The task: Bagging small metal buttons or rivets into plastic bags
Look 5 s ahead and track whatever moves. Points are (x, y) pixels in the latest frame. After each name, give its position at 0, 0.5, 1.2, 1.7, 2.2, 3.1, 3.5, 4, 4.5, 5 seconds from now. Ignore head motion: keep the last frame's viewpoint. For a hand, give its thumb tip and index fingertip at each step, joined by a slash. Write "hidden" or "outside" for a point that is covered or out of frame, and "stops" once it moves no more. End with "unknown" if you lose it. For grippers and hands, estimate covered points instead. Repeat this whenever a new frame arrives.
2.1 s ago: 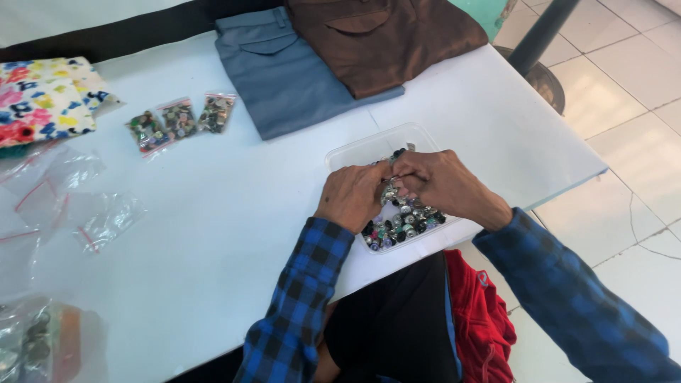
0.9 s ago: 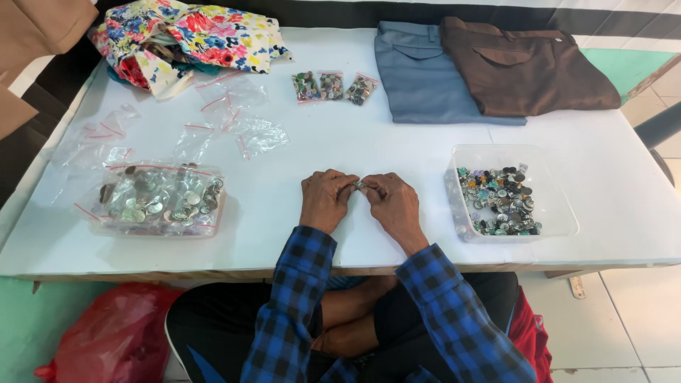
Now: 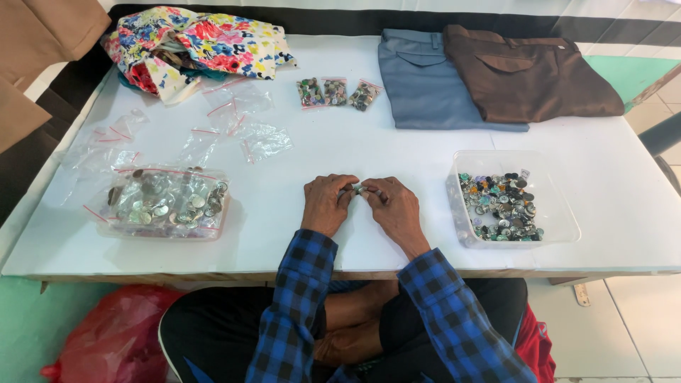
small metal button: hidden hidden hidden hidden hidden hidden hidden (539, 171) (377, 192) (354, 199)
small metal button: hidden hidden hidden hidden hidden hidden hidden (545, 176) (396, 208) (363, 200)
left hand: (349, 194)/(358, 183) (352, 192)/(358, 185) (369, 183)/(368, 171) (485, 186)/(494, 185) (504, 219)/(505, 223) (502, 212)/(513, 209) (505, 205)/(504, 204) (538, 172)/(547, 167) (379, 197)/(378, 194) (349, 205)/(351, 196)
right hand: (368, 194)/(363, 184) (368, 194)/(365, 185) (381, 197)/(378, 186) (502, 211)/(491, 208) (543, 193)/(526, 193) (538, 200)/(535, 199) (549, 193)/(541, 190) (561, 174)/(557, 164) (408, 206)/(404, 204) (369, 204)/(366, 194)

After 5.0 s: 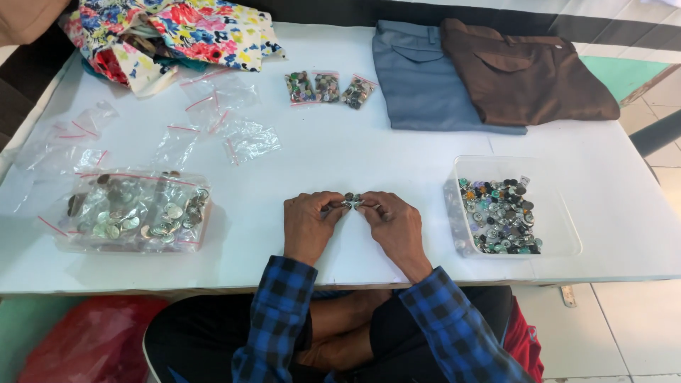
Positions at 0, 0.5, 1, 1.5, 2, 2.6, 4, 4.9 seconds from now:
left hand: (342, 210)/(345, 201) (344, 209)/(343, 200) (346, 209)/(344, 198) (348, 211)/(346, 197) (394, 211)/(393, 194) (481, 195)/(498, 185) (491, 202)/(498, 201) (508, 187)/(509, 190)
right hand: (364, 209)/(362, 199) (363, 208)/(360, 194) (363, 206)/(359, 194) (368, 209)/(369, 192) (429, 243)/(426, 224) (510, 208)/(506, 209) (544, 204)/(527, 210) (533, 187)/(523, 172)

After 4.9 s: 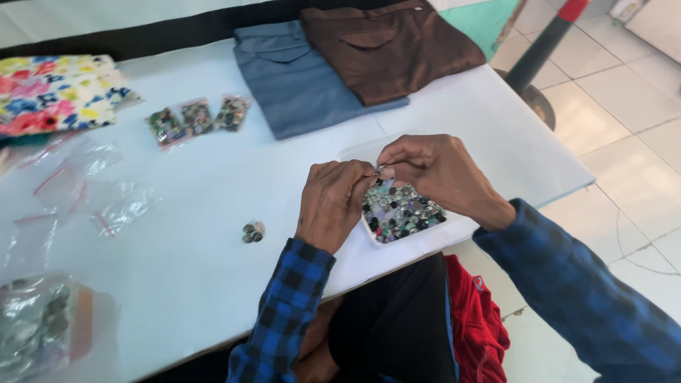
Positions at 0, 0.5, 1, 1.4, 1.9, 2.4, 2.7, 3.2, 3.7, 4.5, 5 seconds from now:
small metal button: hidden (240, 263) (237, 252) (236, 251) (240, 249) (246, 248) (246, 248) (246, 248) (246, 248) (246, 248) hidden
small metal button: (380, 168) (258, 255) (244, 252) (244, 249) (251, 248) (259, 246) (259, 246) (259, 246) (259, 246) (259, 246) hidden
left hand: (371, 177)/(372, 181) (238, 268)/(237, 265) (237, 260)/(231, 255) (239, 257)/(231, 256) (256, 257)/(247, 249) (360, 195)/(366, 189) (361, 189)/(368, 183) (380, 191)/(379, 185) (368, 187)/(369, 189) (368, 188)/(373, 188) (340, 212)/(345, 210)
right hand: (390, 171)/(376, 160) (267, 252)/(257, 252) (256, 254)/(251, 238) (253, 251)/(255, 243) (295, 272)/(290, 257) (383, 196)/(381, 200) (394, 188)/(383, 192) (395, 186)/(387, 186) (390, 192)/(384, 199) (395, 190)/(393, 197) (364, 191)/(351, 176)

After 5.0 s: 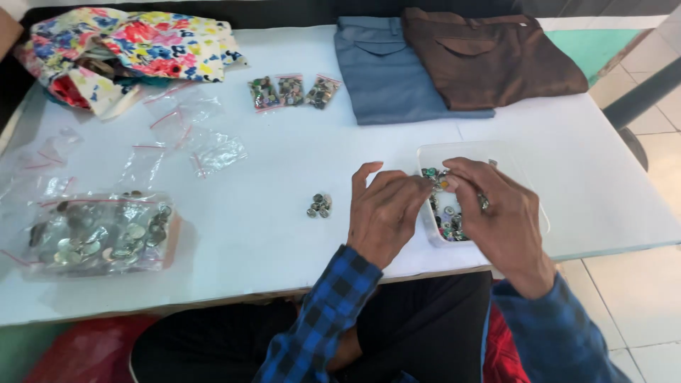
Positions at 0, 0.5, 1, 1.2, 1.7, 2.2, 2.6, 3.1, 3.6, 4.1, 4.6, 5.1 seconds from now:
small clear zip bag with red seal: (218, 153) (218, 153) (218, 153) (218, 153) (218, 153) (218, 153) (218, 153) (218, 153) (218, 153) (225, 152) (234, 151) (232, 151)
left hand: (425, 192)/(430, 192) (305, 227)/(308, 221) (305, 230)/(298, 218) (305, 230)/(299, 218) (306, 231)/(300, 217) (311, 229)/(304, 213) (432, 199)/(435, 188) (440, 187)/(440, 187) (244, 168)/(219, 150) (232, 176)/(219, 158) (219, 159)/(211, 159) (221, 161)/(212, 165)
right hand: (455, 176)/(446, 160) (328, 221)/(321, 217) (330, 217)/(322, 210) (332, 211)/(327, 202) (334, 222)/(336, 210) (333, 220)/(332, 218) (446, 188)/(442, 183) (467, 186)/(462, 170) (273, 180)/(258, 172) (240, 164)/(238, 165) (225, 138)/(222, 131) (231, 136)/(227, 135)

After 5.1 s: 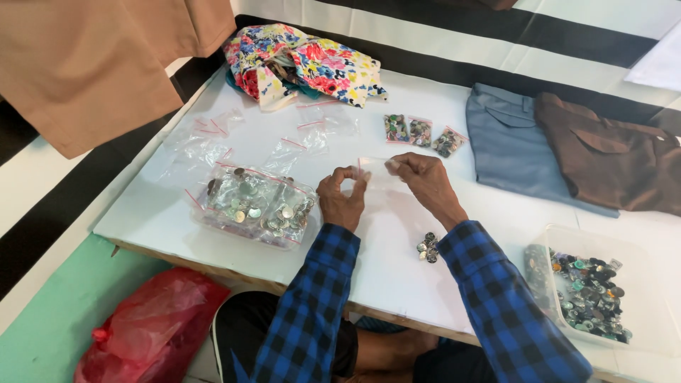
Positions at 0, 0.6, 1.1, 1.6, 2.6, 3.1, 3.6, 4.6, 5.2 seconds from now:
small clear zip bag with red seal: (376, 173) (396, 185) (406, 200) (445, 225) (456, 245) (420, 235) (406, 240) (422, 240) (410, 235)
left hand: (365, 179)/(358, 180) (376, 177)/(376, 168) (421, 200)/(415, 200) (471, 235)/(457, 227) (458, 260)/(472, 254) (417, 228)/(420, 236) (402, 234)/(406, 239) (425, 233)/(431, 234) (410, 230)/(414, 229)
right hand: (393, 163)/(387, 161) (421, 173)/(413, 170) (462, 185)/(473, 155) (472, 240)/(480, 218) (484, 254)/(471, 250) (467, 243)/(457, 224) (454, 247)/(445, 243) (457, 231)/(446, 220) (453, 249)/(444, 246)

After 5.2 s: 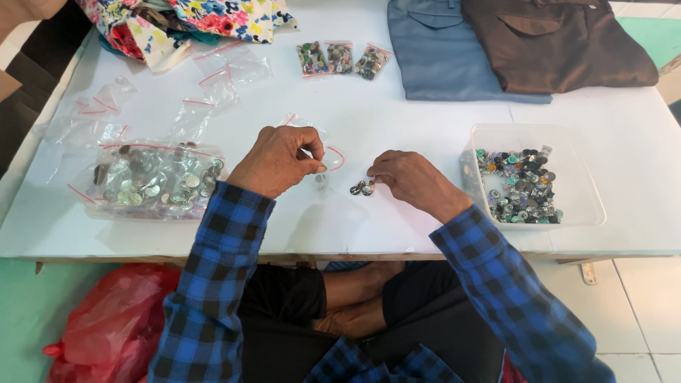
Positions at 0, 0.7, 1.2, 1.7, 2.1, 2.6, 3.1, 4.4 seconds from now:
small clear zip bag with red seal: (325, 171) (333, 177) (325, 174) (324, 176) (330, 179) (326, 176) (330, 176) (339, 171)
left hand: (315, 166)/(317, 165) (322, 168)/(326, 166) (315, 170)/(317, 170) (316, 171)/(319, 170) (321, 173)/(325, 171) (315, 170)/(316, 169) (319, 173)/(323, 172) (339, 142)/(332, 145)
right hand: (376, 175)/(368, 175) (346, 157)/(336, 147) (372, 187)/(365, 180) (383, 189)/(378, 189) (352, 157)/(341, 151) (357, 184)/(349, 174) (353, 155)/(343, 150) (335, 145)/(331, 140)

